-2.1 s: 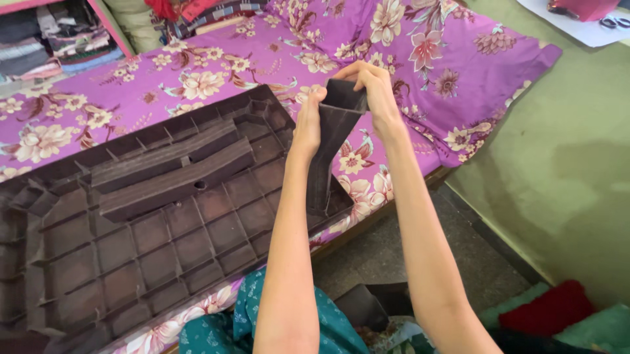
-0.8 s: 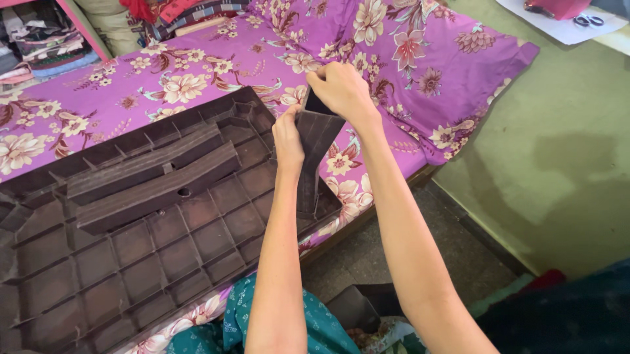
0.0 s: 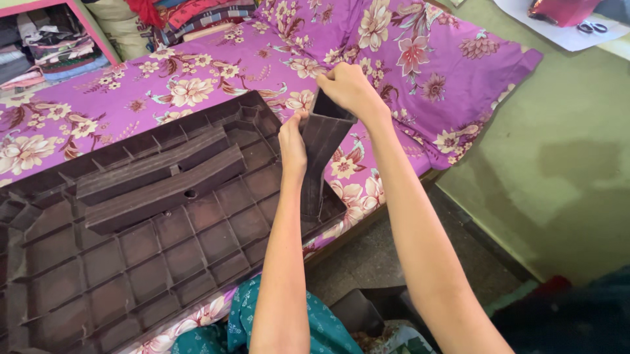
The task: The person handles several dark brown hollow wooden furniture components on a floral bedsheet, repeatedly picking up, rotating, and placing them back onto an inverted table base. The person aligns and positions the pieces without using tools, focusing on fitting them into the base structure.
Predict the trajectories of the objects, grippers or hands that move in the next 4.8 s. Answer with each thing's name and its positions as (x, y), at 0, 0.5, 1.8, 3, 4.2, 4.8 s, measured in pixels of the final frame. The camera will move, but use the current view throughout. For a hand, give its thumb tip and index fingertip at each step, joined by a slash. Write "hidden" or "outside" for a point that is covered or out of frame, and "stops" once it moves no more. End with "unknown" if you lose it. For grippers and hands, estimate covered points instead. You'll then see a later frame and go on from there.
left hand: (294, 116)/(307, 116) (295, 118)/(311, 116) (289, 128)/(303, 126) (251, 110)/(257, 88) (290, 142)/(292, 145) (270, 151)/(268, 145)
right hand: (319, 76)/(336, 90) (324, 78)/(337, 90) (319, 72)/(337, 85) (389, 37)/(360, 38) (279, 75)/(304, 50) (258, 141)/(271, 121)

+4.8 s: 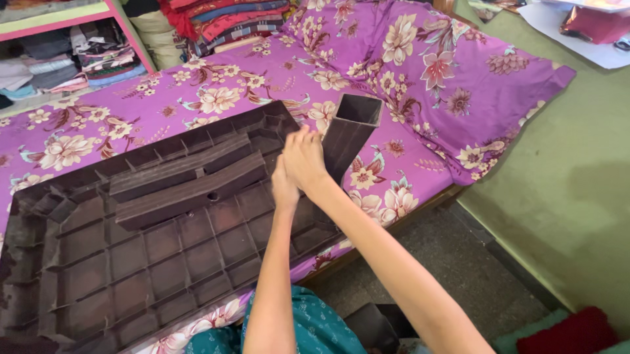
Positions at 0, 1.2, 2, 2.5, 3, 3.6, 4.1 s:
dark brown hollow table leg: (341, 152) (342, 160) (342, 158) (339, 157) (336, 165) stops
left hand: (293, 162)/(291, 155) (320, 139)/(318, 150) (315, 143)/(319, 148) (309, 157)/(310, 151) (265, 172)/(259, 152) (197, 214)/(170, 176) (177, 231)/(146, 194)
right hand: (282, 151)/(296, 133) (292, 180)/(291, 163) (291, 178)/(289, 163) (306, 164)/(307, 148) (262, 169)/(263, 151) (225, 201)/(223, 180) (227, 209)/(222, 184)

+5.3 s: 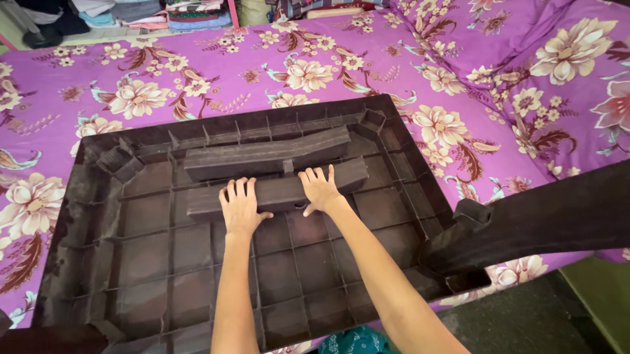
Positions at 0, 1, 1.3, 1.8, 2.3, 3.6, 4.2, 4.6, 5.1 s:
dark brown hollow table leg: (280, 193) (286, 228) (287, 231) (290, 222) (269, 233) (283, 216) (319, 231) (310, 271) (306, 288)
left hand: (270, 216)/(252, 178) (280, 254)/(257, 215) (279, 255)/(257, 218) (251, 241)/(209, 224) (181, 232)/(158, 252) (295, 217)/(235, 194) (356, 271)/(304, 227) (343, 304)/(300, 263) (335, 316)/(291, 281)
right hand: (308, 215)/(302, 173) (319, 245)/(306, 205) (321, 246)/(306, 208) (320, 246)/(313, 209) (306, 257)/(300, 216) (297, 257)/(300, 195) (310, 241)/(312, 218) (308, 268)/(304, 239) (303, 285)/(300, 254)

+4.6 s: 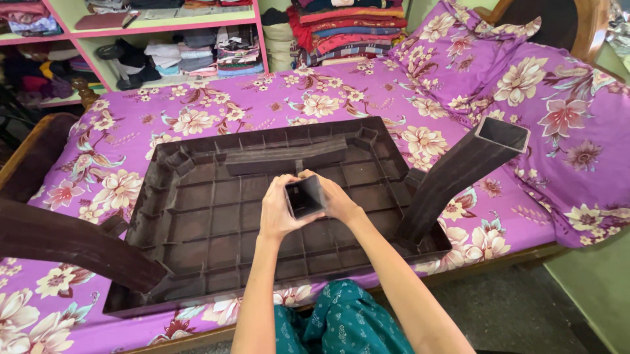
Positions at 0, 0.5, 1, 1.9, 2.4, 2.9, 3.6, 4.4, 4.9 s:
dark brown hollow table leg: (304, 197) (301, 206) (306, 213) (263, 196) (262, 192) (259, 193) (271, 195) (263, 151) (279, 140)
left hand: (323, 212)/(295, 176) (319, 221)/(290, 188) (315, 228)/(296, 193) (272, 206)/(255, 209) (263, 196)/(246, 199) (243, 193)/(217, 191) (232, 203)/(218, 223) (237, 157)/(193, 177) (288, 182)/(235, 144)
right hand: (305, 201)/(302, 181) (300, 209)/(299, 187) (305, 209)/(302, 194) (275, 219)/(271, 173) (295, 202)/(315, 181) (305, 199)/(305, 205) (309, 182)/(321, 182) (287, 142)/(308, 129) (272, 158)/(298, 127)

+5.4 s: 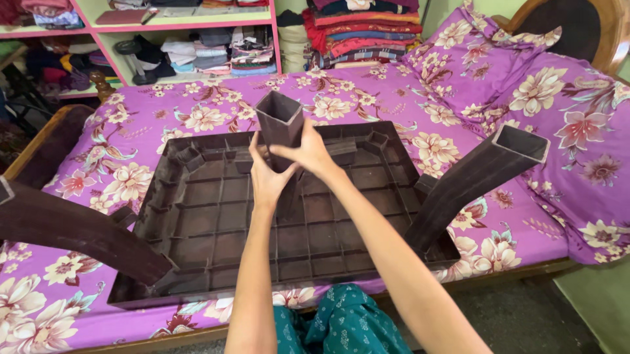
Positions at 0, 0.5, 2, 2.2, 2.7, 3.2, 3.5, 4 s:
dark brown hollow table leg: (283, 152) (283, 148) (291, 155) (290, 155) (293, 156) (292, 145) (283, 125) (266, 70)
left hand: (301, 162)/(255, 131) (291, 138)/(250, 118) (286, 139)/(267, 130) (284, 141)/(273, 136) (292, 143)/(275, 136) (290, 134)/(272, 125) (280, 113)/(263, 103) (269, 67)/(245, 58)
right hand: (273, 150)/(295, 114) (261, 132)/(281, 97) (272, 143)/(307, 99) (271, 144)/(308, 100) (274, 145)/(310, 100) (275, 132)/(309, 88) (266, 110)/(296, 65) (246, 48)/outside

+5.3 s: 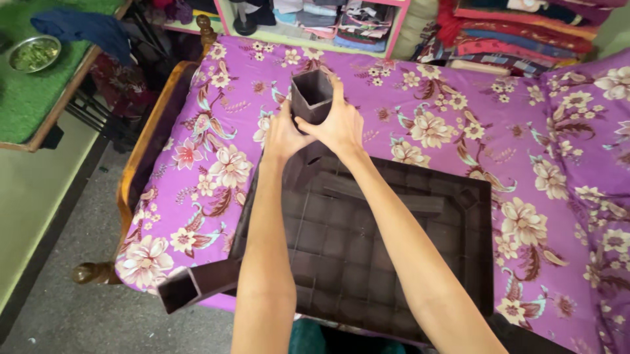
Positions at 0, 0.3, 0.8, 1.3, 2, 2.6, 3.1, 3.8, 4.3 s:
dark brown hollow table leg: (307, 133) (297, 114) (291, 109) (287, 111) (277, 101) (296, 120) (283, 104) (274, 104) (274, 106)
left hand: (319, 132)/(291, 99) (310, 127)/(279, 93) (300, 126)/(278, 94) (298, 123)/(279, 101) (293, 119)/(283, 92) (301, 121)/(300, 116) (298, 126)/(288, 107) (288, 129)/(269, 103) (284, 131)/(268, 104)
right hand: (299, 122)/(335, 77) (290, 113)/(322, 76) (282, 110)/(314, 85) (278, 111)/(305, 83) (272, 88)/(288, 55) (308, 82)/(314, 83) (278, 102)/(293, 89) (266, 102)/(290, 63) (265, 100)/(289, 71)

